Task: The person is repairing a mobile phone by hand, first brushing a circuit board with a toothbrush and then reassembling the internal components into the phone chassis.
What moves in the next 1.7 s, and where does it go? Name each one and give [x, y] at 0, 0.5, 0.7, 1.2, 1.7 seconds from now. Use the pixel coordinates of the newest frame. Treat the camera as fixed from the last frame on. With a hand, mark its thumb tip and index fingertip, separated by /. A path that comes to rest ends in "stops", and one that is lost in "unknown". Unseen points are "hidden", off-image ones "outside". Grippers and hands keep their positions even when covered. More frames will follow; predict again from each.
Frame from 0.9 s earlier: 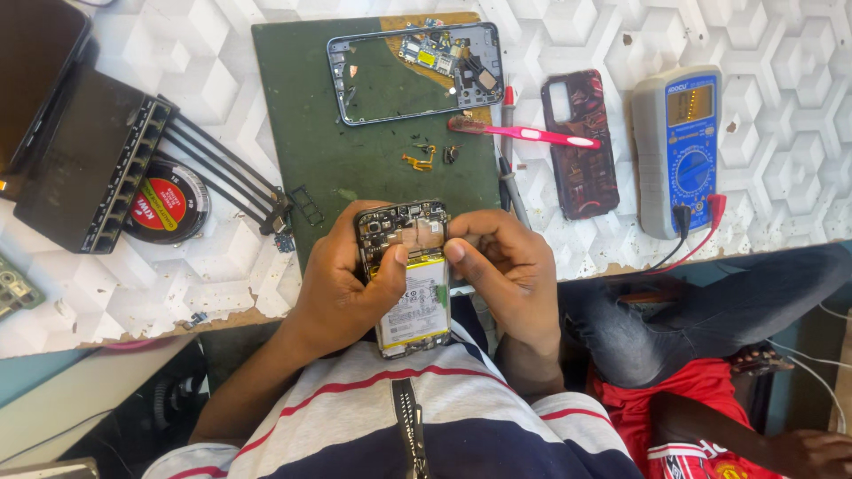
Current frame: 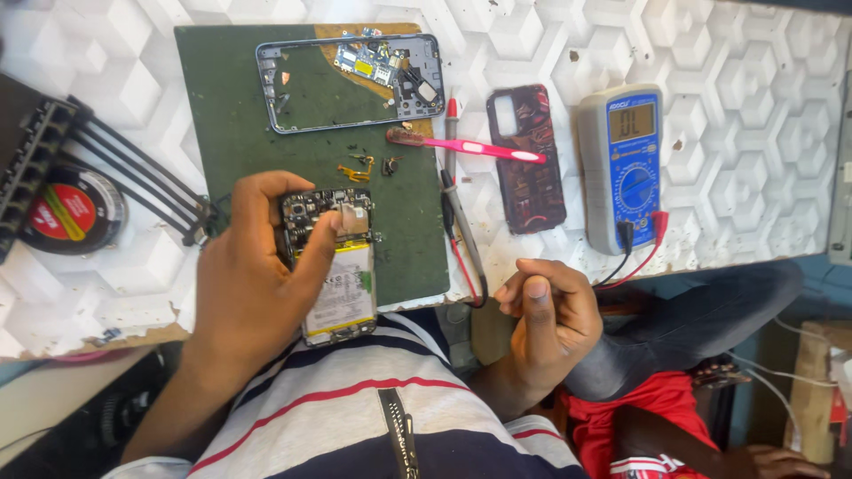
opened phone with exposed battery: [333, 266] [308, 240] [291, 233] stops
grey multimeter probe with black tip: [457, 210] [457, 210] [448, 212] [451, 231] [494, 235]
left hand: [330, 223]/[296, 186] [329, 191]/[302, 171] [310, 192]/[280, 172] [289, 210]/[273, 202] [417, 275]/[442, 236]
right hand: [533, 282]/[528, 265] [469, 247]/[492, 212] [462, 245]/[477, 214] [456, 251]/[468, 249] [461, 264]/[467, 259]

